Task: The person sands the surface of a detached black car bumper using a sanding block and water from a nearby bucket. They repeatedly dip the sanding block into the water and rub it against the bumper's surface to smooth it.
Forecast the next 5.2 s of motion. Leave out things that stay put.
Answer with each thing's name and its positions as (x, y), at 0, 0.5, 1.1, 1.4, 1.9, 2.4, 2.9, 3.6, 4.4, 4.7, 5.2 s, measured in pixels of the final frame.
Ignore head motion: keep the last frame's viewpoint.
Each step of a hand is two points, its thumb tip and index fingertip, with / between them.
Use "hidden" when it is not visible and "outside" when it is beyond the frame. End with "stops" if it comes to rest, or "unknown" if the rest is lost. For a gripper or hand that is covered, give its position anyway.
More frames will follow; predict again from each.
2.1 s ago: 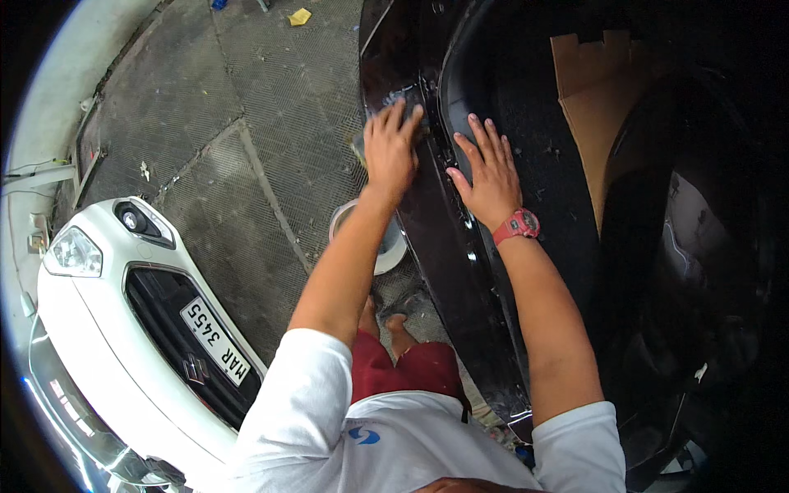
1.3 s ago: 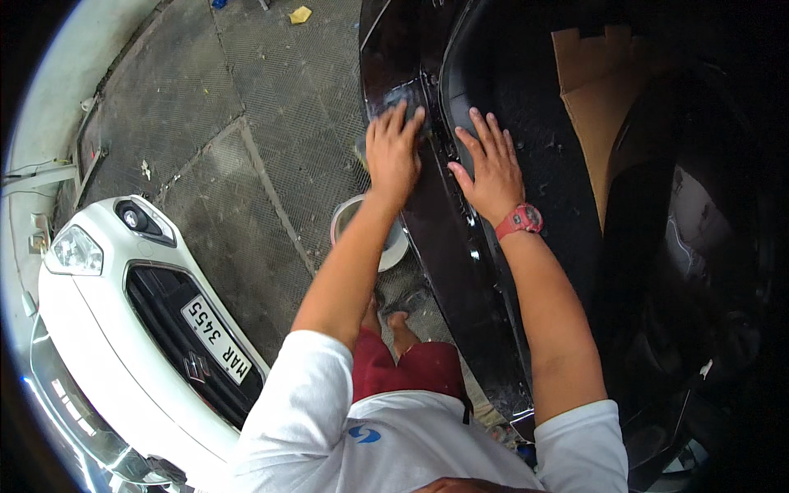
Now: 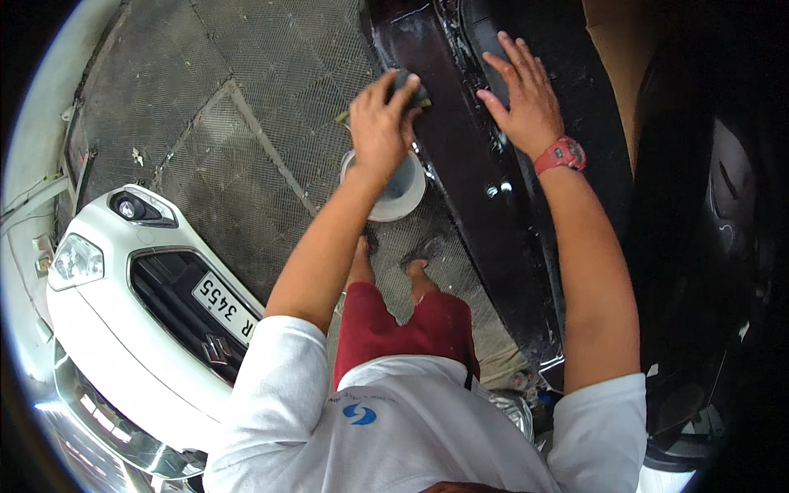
sanding block wrapped in dark sandpaper: (403, 92) (372, 206) (361, 190) (361, 176) (372, 89) (412, 108) (392, 69) (422, 108) (406, 33) (415, 67) (406, 38)
left hand: (413, 112)/(415, 77) (357, 181)/(376, 189) (349, 170)/(352, 177) (361, 162)/(373, 172) (409, 98)/(404, 68) (424, 125)/(433, 93) (402, 85)/(402, 49) (427, 125)/(443, 86) (422, 57)/(429, 22) (431, 79)/(438, 47) (422, 53)/(430, 18)
right hand: (483, 90)/(485, 54) (381, 186)/(381, 176) (397, 160)/(387, 163) (362, 158)/(364, 180) (411, 110)/(392, 83) (473, 105)/(470, 85) (463, 111)/(468, 92) (465, 118)/(473, 98) (458, 117)/(468, 99) stops

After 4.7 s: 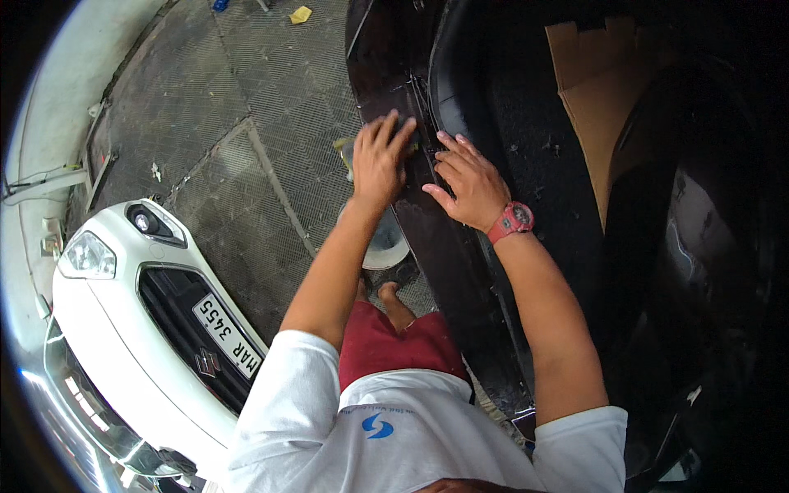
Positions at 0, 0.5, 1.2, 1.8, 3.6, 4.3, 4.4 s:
sanding block wrapped in dark sandpaper: (392, 138) (385, 111) (387, 157) (371, 142) (408, 192) (414, 244) (374, 228)
left hand: (406, 149)/(411, 120) (400, 124)/(406, 92) (394, 165)/(397, 134) (378, 155)/(378, 124) (407, 195)/(424, 165) (422, 249)/(406, 225) (400, 228)/(374, 213)
right hand: (428, 186)/(440, 169) (423, 186)/(436, 168) (429, 185)/(442, 167) (426, 185)/(439, 163) (430, 188)/(443, 167) (424, 178)/(436, 166) (408, 214)/(418, 204)

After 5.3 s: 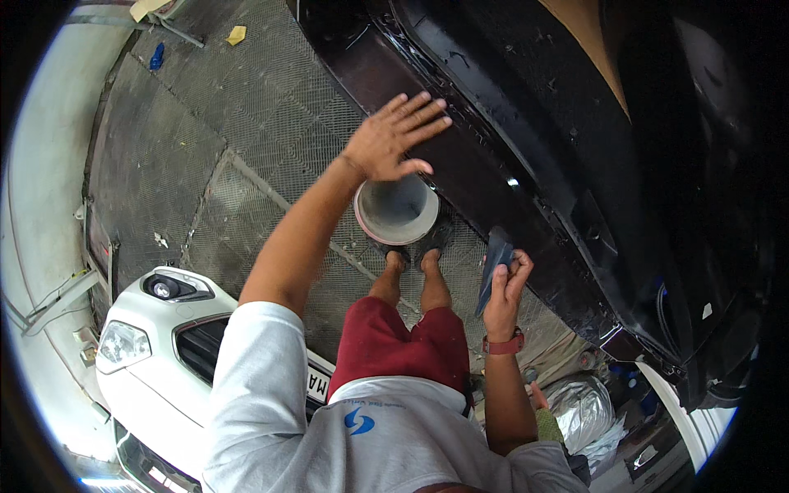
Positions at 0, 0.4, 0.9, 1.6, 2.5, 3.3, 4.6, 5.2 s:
sanding block wrapped in dark sandpaper: (497, 255) (479, 251) (471, 254) (497, 259) (376, 219) (326, 275) (356, 92) (373, 91)
left hand: (433, 178)/(448, 122) (377, 94)/(361, 37) (401, 126)/(362, 77) (456, 218)/(457, 159) (318, 101)/(364, 63) (309, 76)/(354, 48) (302, 27)/(332, 32) (298, 28)/(329, 31)
right hand: (500, 265)/(507, 249) (474, 269)/(490, 247) (464, 272)/(481, 248) (492, 256)/(503, 229) (373, 214)/(403, 204) (320, 265)/(347, 273) (348, 72)/(367, 72) (356, 70)/(378, 65)

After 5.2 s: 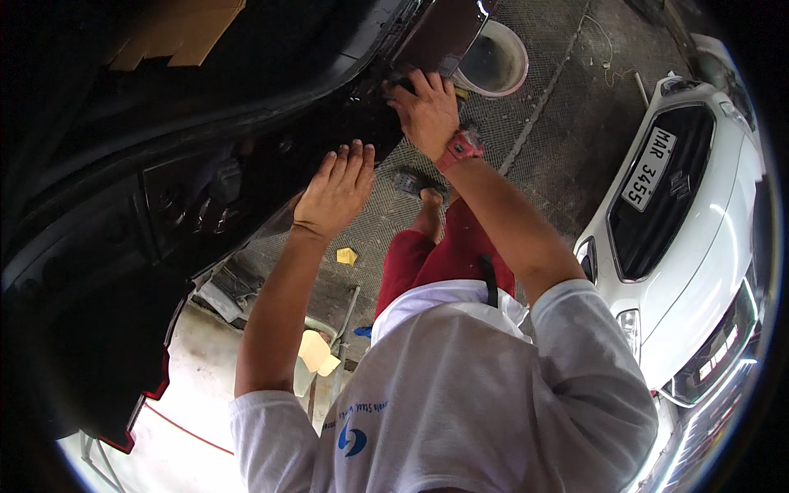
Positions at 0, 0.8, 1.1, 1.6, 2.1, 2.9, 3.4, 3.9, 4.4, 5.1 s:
sanding block wrapped in dark sandpaper: (414, 90) (420, 74) (438, 60) (442, 94) (434, 113) (417, 93) (417, 69) (402, 101) (456, 44) (441, 94)
left hand: (366, 178)/(366, 147) (365, 180)/(365, 150) (366, 178)/(367, 148) (363, 181)/(363, 149) (360, 180)/(359, 149) (363, 180)/(361, 151) (363, 178)/(363, 150) (363, 180)/(362, 153) (364, 180)/(364, 151) (428, 140)/(398, 102)
right hand: (397, 112)/(387, 93) (397, 97)/(393, 79) (416, 86)/(414, 67) (424, 108)/(430, 84) (423, 114)/(427, 95) (406, 102)/(405, 84) (396, 91)/(393, 74) (391, 111)/(389, 91) (431, 55)/(433, 38) (428, 104)/(428, 88)

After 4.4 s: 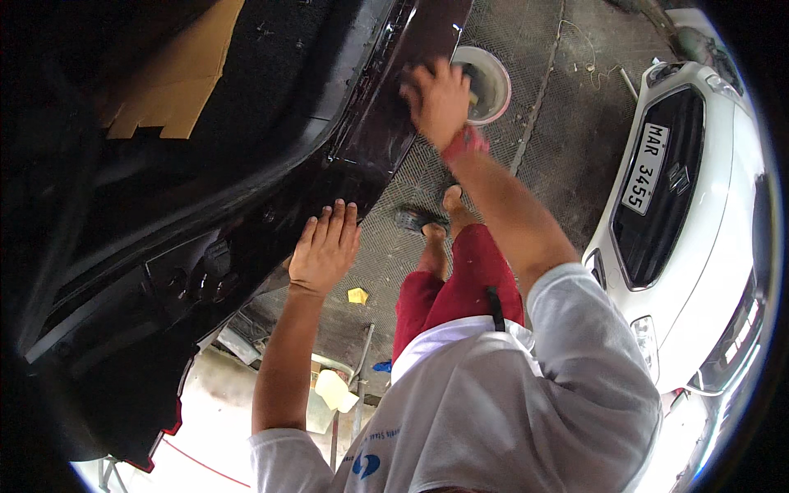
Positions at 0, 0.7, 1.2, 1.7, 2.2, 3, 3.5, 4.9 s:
sanding block wrapped in dark sandpaper: (427, 83) (418, 136) (447, 55) (415, 77) (390, 159) (405, 155) (401, 131) (429, 47)
left hand: (354, 231)/(350, 204) (408, 187)/(376, 154) (408, 176)/(363, 149) (370, 60)/(376, 29) (363, 61)/(380, 31) (362, 66)/(381, 34) stops
right hand: (404, 99)/(404, 81) (408, 148)/(405, 132) (435, 71)/(434, 53) (399, 104)/(396, 85) (383, 164)/(381, 146) (399, 149)/(399, 129) (390, 142)/(387, 125) (411, 60)/(410, 42)

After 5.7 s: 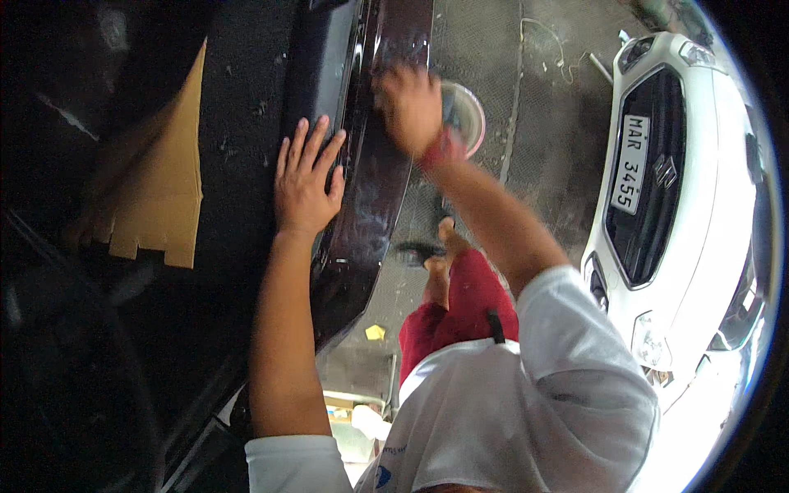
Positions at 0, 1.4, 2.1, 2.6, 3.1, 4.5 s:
sanding block wrapped in dark sandpaper: (397, 86) (420, 131) (398, 136) (373, 210) (379, 223) (570, 220)
right hand: (383, 108)/(377, 90) (406, 148)/(405, 126) (380, 166)/(375, 146) (356, 237)/(348, 223) (374, 227)/(363, 210) (560, 228)/(562, 211)

